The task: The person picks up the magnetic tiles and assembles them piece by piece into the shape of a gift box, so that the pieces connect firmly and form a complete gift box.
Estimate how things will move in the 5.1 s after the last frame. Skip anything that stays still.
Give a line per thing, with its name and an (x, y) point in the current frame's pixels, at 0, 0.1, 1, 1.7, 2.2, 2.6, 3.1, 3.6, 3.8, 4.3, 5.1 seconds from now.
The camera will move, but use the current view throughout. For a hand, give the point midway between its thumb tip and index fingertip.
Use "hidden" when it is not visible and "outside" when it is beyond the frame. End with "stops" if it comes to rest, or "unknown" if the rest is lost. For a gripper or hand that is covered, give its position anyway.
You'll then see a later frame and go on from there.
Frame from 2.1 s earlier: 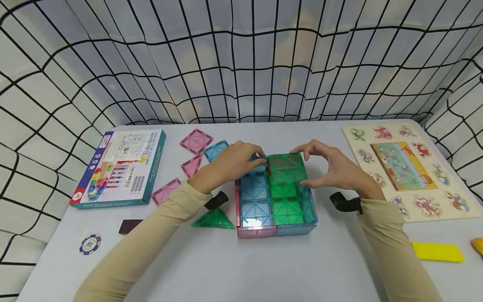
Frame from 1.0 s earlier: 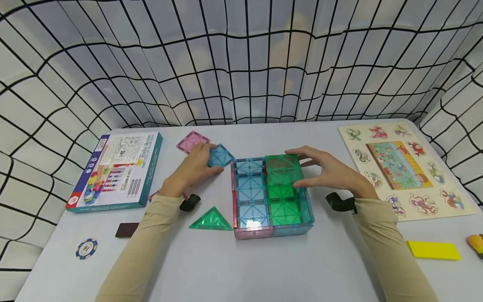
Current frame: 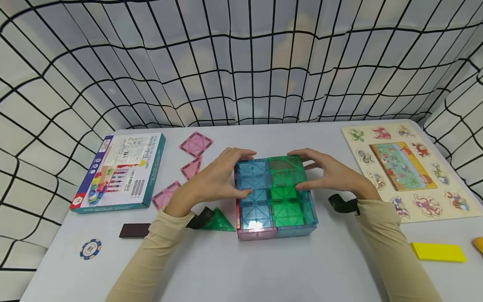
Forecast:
pink square magnetic tile: (196, 143) (196, 143) (197, 144) (201, 133) (256, 208) stops
left hand: (244, 173) (244, 174) (189, 142) (194, 134) (248, 203) (251, 208) (233, 202) (236, 212) (236, 211) (235, 212) (222, 170)
right hand: (282, 170) (282, 170) (282, 170) (281, 170) (282, 170) (282, 170) (281, 169) (261, 202) (259, 203) (258, 204) (256, 210)

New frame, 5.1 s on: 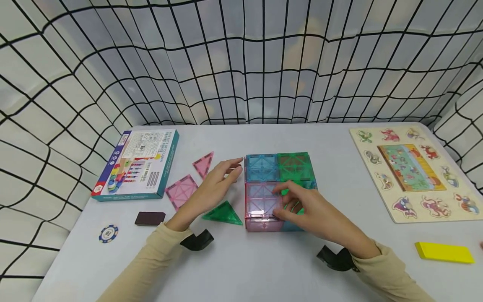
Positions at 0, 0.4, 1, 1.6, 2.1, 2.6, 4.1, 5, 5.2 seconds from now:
pink square magnetic tile: (183, 192) (183, 192) (183, 192) (183, 192) (183, 192) hidden (266, 202) (303, 200) (302, 200)
left hand: (233, 165) (238, 161) (260, 196) (261, 207) (258, 204) (201, 170) (261, 201) (240, 197) (241, 199)
right hand: (265, 203) (265, 209) (268, 208) (267, 209) (268, 211) (271, 206) (269, 200) (294, 201) (292, 201)

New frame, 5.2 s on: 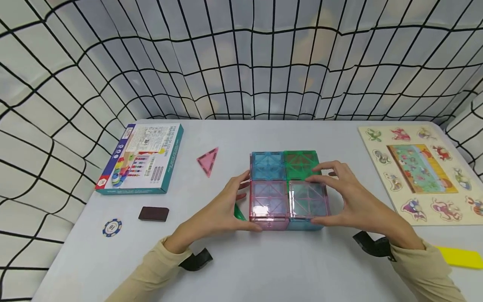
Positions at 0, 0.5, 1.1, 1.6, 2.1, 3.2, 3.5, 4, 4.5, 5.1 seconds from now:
left hand: (246, 197) (246, 180) (249, 171) (292, 206) (295, 207) (311, 207) (313, 205) (304, 202) (240, 174) (235, 163)
right hand: (299, 201) (313, 167) (310, 172) (311, 177) (312, 179) (311, 181) (312, 181) (311, 182) (310, 180) (308, 167)

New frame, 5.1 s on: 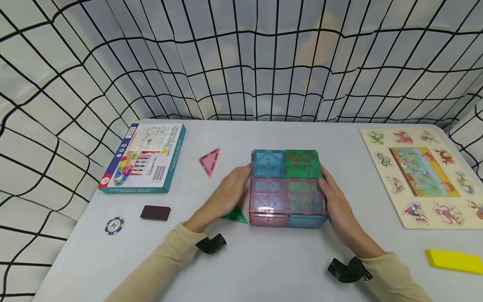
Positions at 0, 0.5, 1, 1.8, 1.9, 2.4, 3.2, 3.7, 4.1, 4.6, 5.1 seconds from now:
pink triangle magnetic tile: (210, 161) (212, 159) (248, 161) (263, 173) (263, 174) (259, 174) (262, 175) stops
green triangle magnetic tile: (236, 216) (236, 216) (236, 216) (236, 216) (236, 216) (222, 223) (244, 273) (270, 280) (311, 219) (305, 173) (307, 174)
left hand: (237, 164) (202, 162) (233, 164) (255, 177) (254, 177) (250, 177) (252, 178) stops
right hand: (309, 169) (310, 169) (309, 169) (254, 226) (233, 243) (213, 253) (241, 268) (261, 280) (302, 221) (303, 178) (300, 178)

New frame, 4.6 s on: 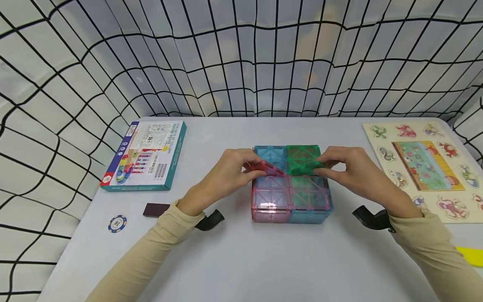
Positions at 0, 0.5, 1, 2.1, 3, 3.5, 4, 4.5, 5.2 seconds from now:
pink triangle magnetic tile: (266, 169) (265, 168) (261, 174) (219, 175) stops
left hand: (256, 173) (256, 173) (255, 175) (227, 153) (243, 153) (244, 153) (244, 152) (245, 153) (248, 156)
right hand: (305, 174) (302, 173) (303, 175) (304, 168) (278, 144) (259, 159) (258, 161) (259, 161) (271, 156)

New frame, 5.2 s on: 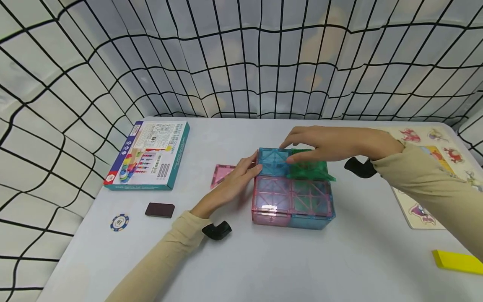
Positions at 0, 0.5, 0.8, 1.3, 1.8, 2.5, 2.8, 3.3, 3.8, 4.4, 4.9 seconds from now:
left hand: (250, 158) (248, 161) (246, 169) (246, 170) (243, 177) (247, 186) (246, 185) (246, 185) (247, 181) (248, 177) (239, 175)
right hand: (274, 157) (283, 177) (269, 208) (260, 209) (260, 209) (260, 208) (261, 208) (266, 207) stops

